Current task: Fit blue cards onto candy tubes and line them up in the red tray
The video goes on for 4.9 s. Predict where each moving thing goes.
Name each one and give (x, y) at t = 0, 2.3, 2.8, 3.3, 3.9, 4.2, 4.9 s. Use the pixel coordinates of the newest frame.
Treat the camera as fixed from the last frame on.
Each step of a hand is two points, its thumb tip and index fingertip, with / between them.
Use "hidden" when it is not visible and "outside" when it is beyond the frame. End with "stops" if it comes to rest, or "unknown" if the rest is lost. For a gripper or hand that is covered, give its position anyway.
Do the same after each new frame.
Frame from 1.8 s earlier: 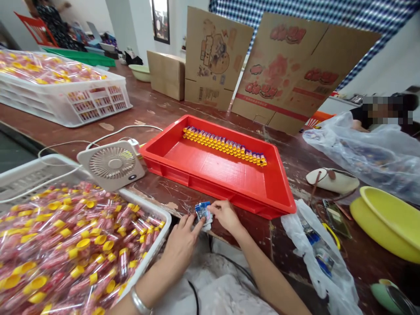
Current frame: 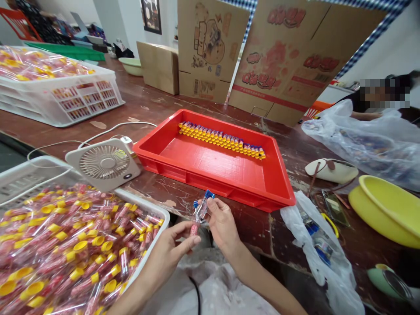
blue printed card sleeve: (205, 205) (250, 131) (247, 143) hidden hidden hidden hidden
pink candy tube with yellow cap: (194, 230) (247, 137) (246, 147) hidden hidden hidden hidden
blue printed card sleeve: (202, 210) (202, 210) (202, 210) (202, 210) (203, 209) (207, 207) (213, 207)
right hand: (208, 199)/(207, 206) (242, 140)/(239, 139) (245, 141)/(247, 143) (249, 140)/(248, 147) (205, 204)/(209, 208) (210, 200)/(215, 212) (212, 205)/(213, 207)

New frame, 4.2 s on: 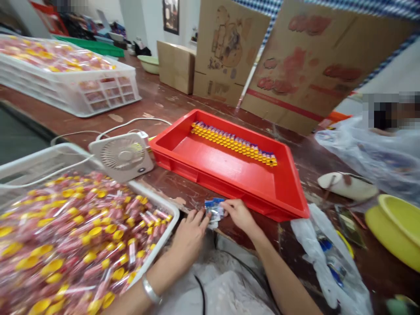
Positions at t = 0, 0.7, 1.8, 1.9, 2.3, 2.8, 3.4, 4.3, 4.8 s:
blue printed card sleeve: (217, 208) (226, 209) (217, 207) (216, 208) (209, 208) (206, 210) (200, 212) (256, 161) (263, 148)
pink candy tube with yellow cap: hidden hidden (195, 227) (197, 227) (200, 226) (200, 217) (195, 216) (253, 163) (263, 152)
left hand: (202, 229)/(213, 214) (136, 247)/(143, 249) (200, 231)/(200, 220) (201, 232)/(201, 220) (203, 233)/(200, 222) (194, 224)/(196, 213) (190, 220)/(190, 215) unknown
right hand: (222, 202)/(225, 214) (226, 208)/(225, 210) (220, 202)/(215, 207) (219, 203)/(213, 207) (207, 214)/(201, 210) (202, 216)/(198, 211) (195, 218)/(193, 215) (247, 164)/(247, 162) (264, 145)/(267, 146)

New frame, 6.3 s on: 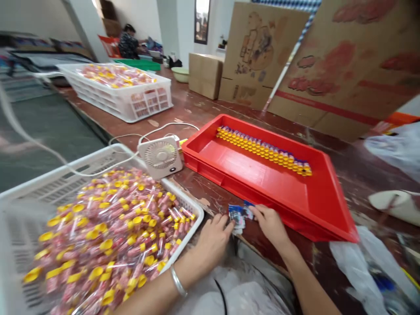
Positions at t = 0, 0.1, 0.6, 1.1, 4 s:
blue printed card sleeve: (247, 210) (251, 212) (240, 220) (238, 213) hidden
left hand: (222, 232)/(231, 221) (207, 221)/(212, 217) (151, 200)/(149, 203) (221, 237)/(219, 225) (215, 236)/(223, 225)
right hand: (249, 207)/(251, 218) (253, 208)/(254, 215) (247, 215)/(245, 220) (245, 205)/(242, 209) (292, 156)/(290, 164)

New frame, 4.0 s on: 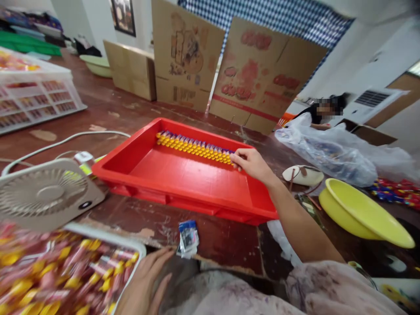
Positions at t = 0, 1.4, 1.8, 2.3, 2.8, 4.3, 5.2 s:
blue printed card sleeve: (188, 234) (207, 231) (194, 232) (188, 232) (180, 233) (167, 248) (236, 160)
pink candy tube with yellow cap: hidden hidden (89, 280) (154, 276) (164, 271) (160, 263) (234, 163)
left hand: (165, 280)/(173, 259) (52, 285)/(39, 293) (88, 290)/(86, 268) (160, 277)/(158, 262) (165, 274)/(164, 261) (155, 274)/(152, 265) unknown
right hand: (228, 160)/(229, 167) (205, 232)/(205, 235) (194, 228)/(194, 232) (189, 229)/(188, 233) (176, 242)/(170, 248) (153, 283)/(153, 260) (228, 172)/(230, 165)

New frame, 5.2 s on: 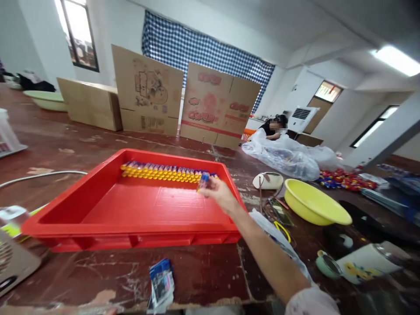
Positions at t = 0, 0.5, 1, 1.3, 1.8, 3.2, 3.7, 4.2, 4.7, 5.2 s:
blue printed card sleeve: (204, 180) (212, 173) hidden hidden hidden hidden hidden hidden hidden hidden
pink candy tube with yellow cap: (201, 185) (212, 178) hidden hidden hidden hidden hidden hidden hidden hidden
blue printed card sleeve: (161, 279) (161, 279) (161, 279) (162, 279) (169, 272) (164, 279) (164, 278) (160, 280) (150, 289) (141, 305)
right hand: (197, 194)/(199, 187) (210, 173)/(213, 172) (198, 185)/(200, 191) (168, 274)/(173, 283) (170, 266)/(180, 280) (160, 286)/(167, 291) (158, 279)/(161, 285) (158, 281)/(158, 284) (139, 314)/outside outside

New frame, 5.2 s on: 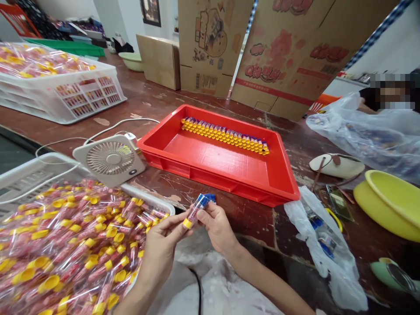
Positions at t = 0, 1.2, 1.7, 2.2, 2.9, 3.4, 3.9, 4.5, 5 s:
blue printed card sleeve: (199, 207) (259, 144) (265, 137) hidden hidden hidden hidden hidden hidden
pink candy tube with yellow cap: (193, 215) (254, 149) (264, 142) hidden hidden hidden hidden hidden hidden
blue printed card sleeve: hidden (208, 200) (208, 200) (208, 200) (212, 201) (230, 196) (217, 198) (210, 197) (203, 199)
pink candy tube with yellow cap: hidden hidden hidden hidden hidden hidden (119, 218) (195, 221) (195, 218)
right hand: (197, 212)/(193, 211) (252, 150)/(249, 149) (264, 135)/(268, 133) (245, 154)/(246, 161) (213, 197)/(218, 207) (230, 196)/(231, 200) (216, 197)/(220, 204) (209, 193)/(209, 198) (197, 207)/(191, 207)

